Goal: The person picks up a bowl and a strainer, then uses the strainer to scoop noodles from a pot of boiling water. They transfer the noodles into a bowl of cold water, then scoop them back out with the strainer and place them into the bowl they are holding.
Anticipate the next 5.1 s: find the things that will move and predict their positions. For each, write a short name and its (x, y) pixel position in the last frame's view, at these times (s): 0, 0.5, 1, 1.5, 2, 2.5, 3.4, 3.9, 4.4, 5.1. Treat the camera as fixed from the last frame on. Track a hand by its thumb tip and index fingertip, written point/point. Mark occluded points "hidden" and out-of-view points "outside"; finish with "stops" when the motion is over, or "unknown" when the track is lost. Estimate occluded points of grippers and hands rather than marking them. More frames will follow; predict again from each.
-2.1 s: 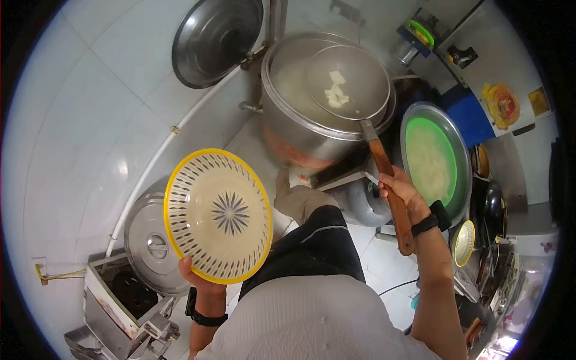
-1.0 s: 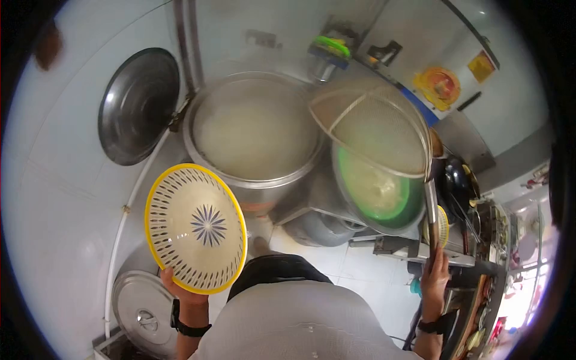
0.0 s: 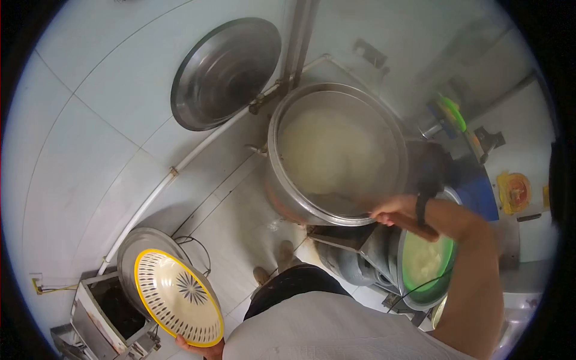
wire strainer with wooden handle: (333, 193) (341, 164) (319, 151) (354, 161) (466, 236) (450, 243) (350, 197) (333, 158) (320, 154) (371, 123)
yellow-rimmed slotted bowl: (179, 298) (186, 280) (183, 284) (200, 269) (252, 257) (247, 255) (179, 296) (190, 274) (188, 286) (205, 268)
left hand: (176, 336)/(176, 313) (172, 321)/(180, 299) (173, 323)/(179, 299) (177, 309)/(188, 281) (209, 287)/(227, 264) (204, 285)/(224, 261) (173, 329)/(176, 308) (177, 315)/(183, 290) (179, 325)/(183, 301) (187, 306)/(195, 282)
right hand: (372, 215)/(378, 218) (378, 210)/(383, 217) (361, 218)/(364, 216) (389, 260)/(390, 251) (411, 359)/(427, 345) (422, 357)/(438, 344) (399, 217)/(393, 212) (378, 223)/(380, 227) (366, 194)/(370, 197) (434, 195)/(435, 182)

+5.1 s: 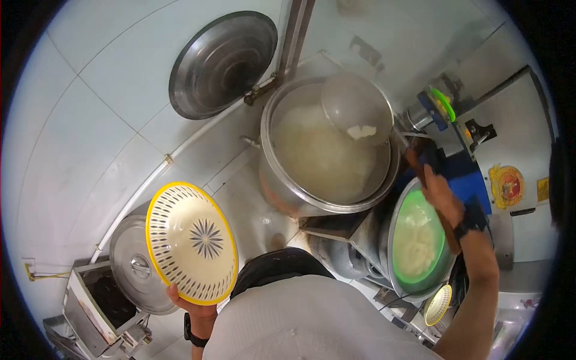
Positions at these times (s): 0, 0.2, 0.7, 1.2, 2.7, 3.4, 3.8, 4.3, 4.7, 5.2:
wire strainer with wooden handle: (359, 112) (352, 136) (304, 165) (339, 130) (441, 240) hidden hidden hidden hidden hidden
yellow-rimmed slotted bowl: (192, 243) (191, 251) (181, 274) (204, 257) (210, 278) (236, 292) (240, 289) (244, 288) (245, 287) (228, 293)
left hand: (171, 281)/(181, 258) (172, 290)/(180, 268) (174, 312)/(180, 290) (183, 301)/(191, 272) (180, 299)/(193, 283) (218, 309)/(223, 300) (230, 298)/(230, 292) (231, 293)/(231, 289) (229, 295)/(230, 290) (215, 316)/(215, 301)
right hand: (423, 183)/(424, 170) (415, 165)/(415, 152) (353, 197)/(352, 196) (380, 207)/(377, 198) (425, 324)/(436, 316) (283, 232)/(283, 233) (299, 216)/(298, 216) (306, 219)/(309, 219) (287, 224)/(285, 224) (259, 239)/(262, 241)

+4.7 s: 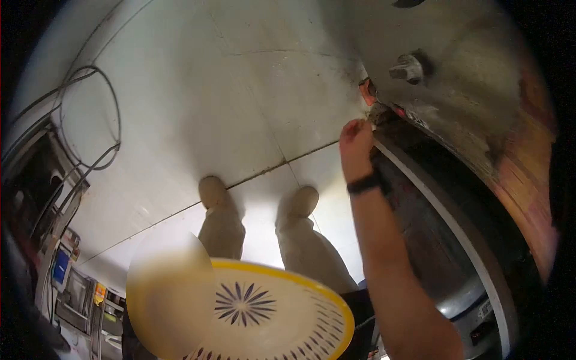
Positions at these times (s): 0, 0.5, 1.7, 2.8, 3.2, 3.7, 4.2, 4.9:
wire strainer with wooden handle: hidden hidden (510, 311) (510, 324) (510, 328) (510, 324) (506, 333) hidden
yellow-rimmed slotted bowl: (240, 310) outside hidden hidden hidden hidden hidden hidden

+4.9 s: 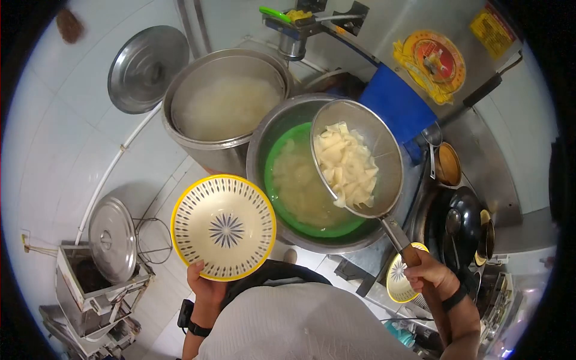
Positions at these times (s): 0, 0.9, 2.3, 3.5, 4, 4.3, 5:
wire strainer with wooden handle: (357, 160) (207, 88) (184, 88) (173, 105) (170, 92) (160, 74) (190, 100)
yellow-rimmed slotted bowl: (223, 227) (122, 212) (116, 200) (107, 171) (109, 100) (104, 97) (148, 97)
portion of flat noodles: (346, 165) (221, 95) (192, 92) (186, 109) (187, 103) (184, 81) (192, 104)
left hand: (201, 262)/(207, 240) (111, 239)/(118, 224) (105, 229)/(111, 216) (93, 196)/(100, 179) (108, 126)/(96, 108) (107, 121)/(92, 104) (138, 106)/(140, 99)
right hand: (407, 274)/(407, 261) (266, 145)/(273, 142) (227, 137)/(231, 134) (203, 212)/(215, 196) (188, 188)/(201, 189) (166, 190)/(179, 193) (175, 177)/(181, 182)

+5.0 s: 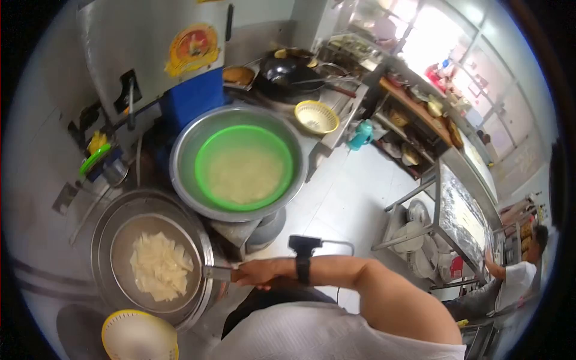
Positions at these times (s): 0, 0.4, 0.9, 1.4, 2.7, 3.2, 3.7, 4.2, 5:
wire strainer with wooden handle: (157, 264) (160, 271) (155, 256) (149, 252) (124, 157) (223, 130) (225, 158) stops
yellow-rimmed slotted bowl: (140, 338) (149, 350) (140, 337) (143, 333) (132, 278) (230, 215) (336, 115) (379, 82) (340, 93)
portion of flat noodles: (160, 265) (152, 290) (145, 276) (144, 267) (118, 298) (247, 182) (351, 99) (377, 82) (340, 93)
left hand: (151, 351)/(142, 350) outside (151, 359)/outside (153, 356)/(133, 359) (134, 318)/(125, 298) (231, 228)/(222, 205) (330, 111)/(326, 112) (342, 96)/(340, 100) (270, 174)/(262, 175)
right hand: (239, 285)/(241, 284) (243, 281)/(247, 279) (234, 270)/(239, 272) (233, 269)/(236, 264) (259, 212)/(259, 196) (303, 145)/(303, 148) (360, 108)/(347, 110) (389, 89)/(384, 88) (351, 99)/(347, 100)

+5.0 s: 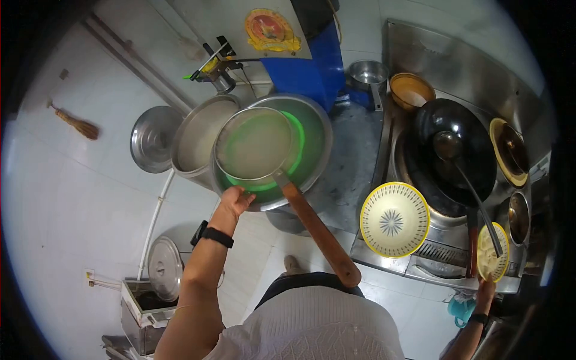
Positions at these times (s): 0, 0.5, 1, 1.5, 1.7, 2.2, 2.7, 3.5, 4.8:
wire strainer with wooden handle: (256, 146) (256, 146) (255, 125) (300, 96) (292, 123) (273, 149) (274, 143) (272, 143) (250, 138)
yellow-rimmed slotted bowl: (395, 220) (395, 220) (395, 220) (395, 220) (395, 220) (395, 220) (395, 220) (395, 220) (303, 246)
green plastic colander: (263, 151) (264, 151) (262, 147) (244, 150) (238, 151) (229, 123) (233, 98) (231, 129) (228, 137)
portion of flat noodles: (489, 253) (460, 239) hidden hidden hidden hidden hidden hidden hidden
portion of flat noodles: (258, 155) (258, 155) (256, 149) (236, 154) (230, 154) (234, 143) (260, 146) (273, 145) (244, 145)
left hand: (244, 188)/(246, 182) (253, 181)/(258, 180) (250, 176)/(253, 173) (220, 175)/(223, 168) (209, 171)/(213, 163) (197, 125)/(203, 105) (183, 134)/(190, 104) (212, 164)/(203, 157) (281, 254)/(299, 240)
right hand: (487, 275)/(487, 270) (403, 247)/(408, 233) (267, 219)/(277, 211) (336, 201)/(343, 183) (311, 217)/(325, 205) (286, 237)/(295, 230) (304, 239)/(310, 230) (314, 245)/(323, 231) (294, 220)/(305, 205)

